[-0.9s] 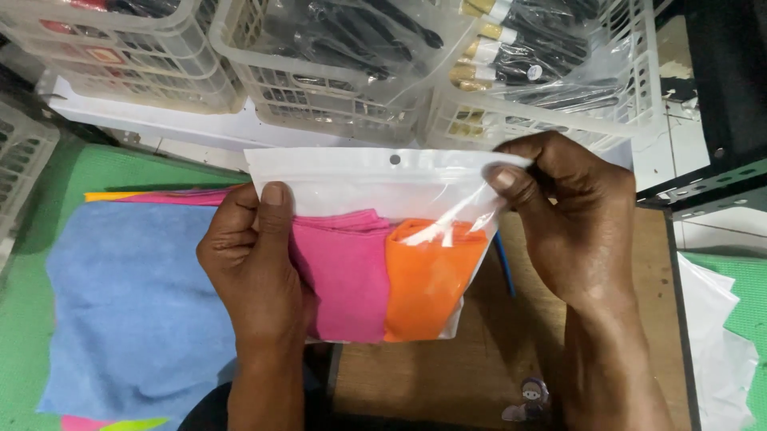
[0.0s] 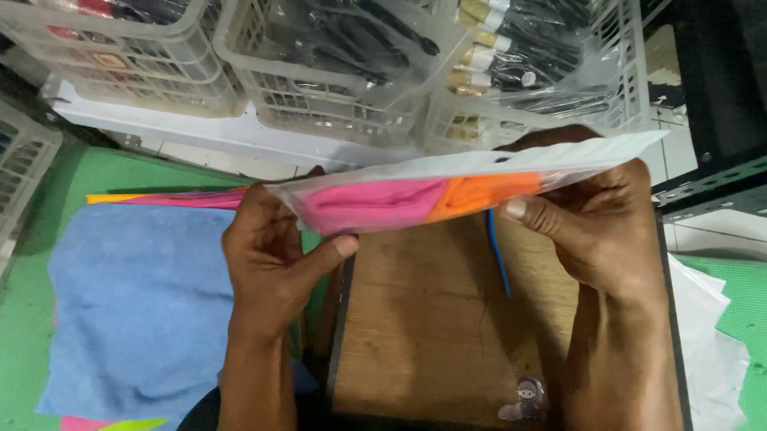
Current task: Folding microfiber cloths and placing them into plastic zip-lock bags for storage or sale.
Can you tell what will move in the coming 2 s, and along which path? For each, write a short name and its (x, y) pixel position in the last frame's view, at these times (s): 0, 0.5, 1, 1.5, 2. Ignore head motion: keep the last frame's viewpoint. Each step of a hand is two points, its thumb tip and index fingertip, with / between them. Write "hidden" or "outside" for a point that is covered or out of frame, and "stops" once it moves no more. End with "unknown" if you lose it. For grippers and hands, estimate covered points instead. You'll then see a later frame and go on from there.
zip-lock bag with pink and orange cloths: (431, 192) (367, 184) (435, 181) outside outside
left hand: (351, 243)/(308, 193) (362, 228)/(337, 177) (375, 216)/(369, 197) outside outside
right hand: (501, 209)/(513, 179) (455, 227)/(443, 176) (538, 271)/(542, 196) outside outside

